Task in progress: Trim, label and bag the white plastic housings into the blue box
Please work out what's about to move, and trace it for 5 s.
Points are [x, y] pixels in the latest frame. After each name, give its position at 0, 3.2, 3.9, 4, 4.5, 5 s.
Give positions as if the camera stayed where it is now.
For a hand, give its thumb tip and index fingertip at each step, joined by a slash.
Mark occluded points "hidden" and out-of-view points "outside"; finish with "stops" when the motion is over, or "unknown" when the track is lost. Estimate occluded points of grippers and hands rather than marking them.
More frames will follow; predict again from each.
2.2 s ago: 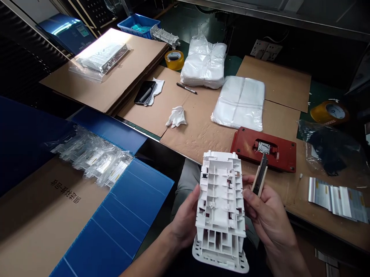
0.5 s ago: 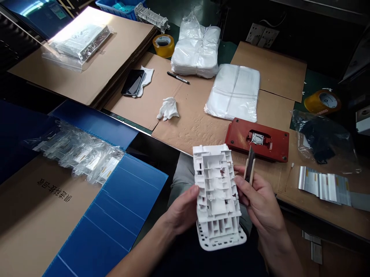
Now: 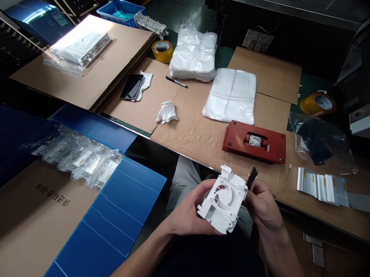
white plastic housing: [223, 200] [166, 174] [191, 183] [197, 186] [201, 192] [202, 192]
utility knife: [251, 179] [239, 177] [227, 182] [239, 177] [219, 184] [220, 185]
left hand: [225, 237]/[224, 185] [149, 180]/[179, 164] [166, 166]/[205, 164] [174, 166]/[210, 166] [185, 168]/[215, 169] [186, 169]/[216, 173]
right hand: [236, 191]/[230, 184] [250, 188]/[239, 176] [243, 187]/[222, 180] [236, 197]/[208, 196] [215, 268]/[193, 243] [214, 261]/[194, 237]

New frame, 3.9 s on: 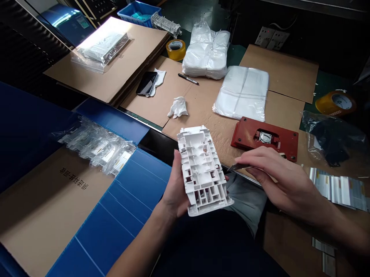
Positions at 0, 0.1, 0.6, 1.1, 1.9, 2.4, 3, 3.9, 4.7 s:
white plastic housing: [202, 169] [207, 172] [211, 178] [211, 179] [201, 168] [178, 157] [176, 159] [176, 159] [170, 153]
utility knife: [238, 167] [251, 161] [230, 168] [231, 169] [247, 153] [245, 171] [235, 181] [231, 181] [243, 186]
left hand: [179, 152]/[215, 153] [186, 152]/[220, 155] [196, 155]/[225, 158] [197, 156]/[226, 162] [184, 152]/[205, 151] [194, 163]/[182, 143] [195, 168]/[182, 144] [194, 168]/[179, 146] [190, 156]/[172, 140]
right hand: [253, 173]/[233, 164] [246, 180]/[220, 177] [226, 239]/[205, 218] [224, 234]/[206, 213] [239, 156]/[236, 145] [237, 173]/[235, 159] [224, 187]/[228, 166] [217, 194]/[224, 170] [236, 188]/[232, 177]

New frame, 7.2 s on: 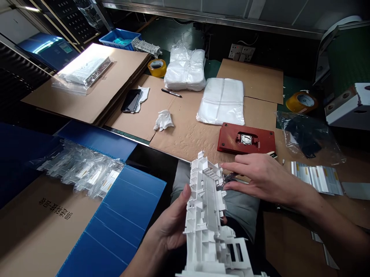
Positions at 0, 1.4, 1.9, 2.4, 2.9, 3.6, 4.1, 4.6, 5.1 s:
white plastic housing: hidden hidden hidden hidden [234, 197] [227, 194] [230, 185] stops
utility knife: [232, 178] [297, 173] outside outside [278, 200] [300, 196] [296, 174] [279, 184] [255, 197]
cotton swab: hidden [294, 165] outside [359, 189] [248, 177] [265, 166] [284, 162] [276, 164] [276, 164]
silver metal plate with yellow strips: hidden hidden hidden hidden hidden hidden hidden [338, 173] [233, 174]
right hand: [227, 187]/[221, 171] [291, 167]/[291, 170] outside [354, 187]/[345, 186] [256, 187]/[245, 184] [278, 179]/[267, 175] [295, 168]/[291, 165] [329, 172]/[335, 172] [240, 188]/[238, 173]

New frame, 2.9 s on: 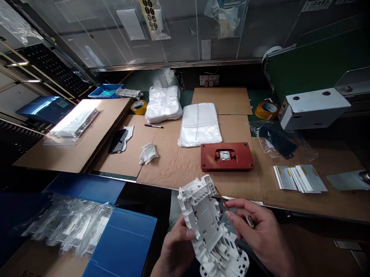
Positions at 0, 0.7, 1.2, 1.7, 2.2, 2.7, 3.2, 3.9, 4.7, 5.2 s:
white plastic housing: [209, 227] [205, 224] [204, 214] [205, 213] [207, 211] [213, 220] [217, 233] [214, 224] [215, 239] [219, 239]
utility knife: [250, 221] [269, 210] [277, 182] [259, 198] [233, 221] [241, 218] [232, 213] [235, 218] [232, 246] [234, 246]
cotton swab: [222, 200] [238, 184] [265, 172] [258, 174] stops
silver metal plate with yellow strips: hidden hidden hidden [314, 171] [210, 199] [213, 207] [214, 219] [213, 213] [216, 231] [219, 231]
left hand: [194, 235]/[203, 213] [190, 222]/[205, 202] [190, 211]/[210, 200] unknown
right hand: [227, 211]/[222, 208] [246, 197]/[242, 193] [272, 176]/[272, 173] [305, 173]/[313, 170] [217, 214]/[217, 196] [222, 212]/[218, 204] [222, 224]/[211, 210] [217, 223]/[214, 209] [221, 242]/[218, 224] [223, 243]/[221, 227]

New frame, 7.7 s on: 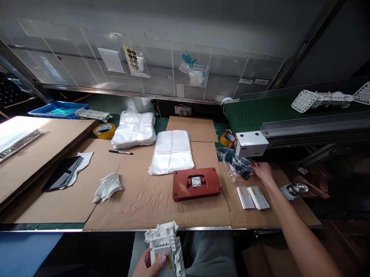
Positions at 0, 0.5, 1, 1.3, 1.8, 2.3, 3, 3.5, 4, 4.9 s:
white plastic housing: hidden [191, 239] [196, 231] [196, 230] [196, 232] [185, 266] [169, 253] [171, 272] [168, 274] [168, 267]
utility knife: hidden [266, 212] [244, 255] [239, 260] [230, 240] [237, 244] [229, 259] [205, 269] [202, 270] outside
silver metal plate with yellow strips: hidden [187, 240] [193, 225] [193, 223] [194, 226] [181, 259] hidden hidden hidden hidden
strip of black stickers: [246, 162] [250, 189] [231, 221] [221, 228] [216, 219] [218, 214] [214, 217] stops
black square sticker with round cutout: hidden hidden hidden hidden hidden [220, 230] [204, 245] [173, 269] [170, 270] [168, 262]
right hand: [249, 162]/[250, 162] [258, 188]/[257, 192] [234, 246]/[232, 247] [229, 253]/[225, 253] [223, 234]/[221, 235] [229, 237]/[223, 231] [211, 249]/[214, 238] [183, 266]/[189, 237] [179, 265]/[186, 239] outside/[175, 255]

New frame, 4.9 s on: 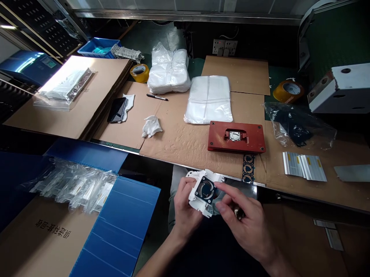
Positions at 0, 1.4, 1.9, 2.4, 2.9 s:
white plastic housing: [205, 192] [231, 168] [262, 121] [238, 126] [237, 119]
utility knife: [238, 212] [255, 187] hidden hidden hidden
silver metal plate with yellow strips: hidden [225, 168] [258, 128] [245, 129] [229, 130]
black square sticker with round cutout: [206, 189] [198, 160] hidden hidden hidden
left hand: [209, 196]/[205, 194] [218, 181]/[210, 163] [184, 184]/[184, 178] [185, 185]/[185, 179] [215, 175]/[218, 161]
right hand: [218, 205]/[214, 187] [262, 165]/[258, 148] [272, 121]/[279, 92] [242, 138]/[232, 111] [251, 128]/[259, 86]

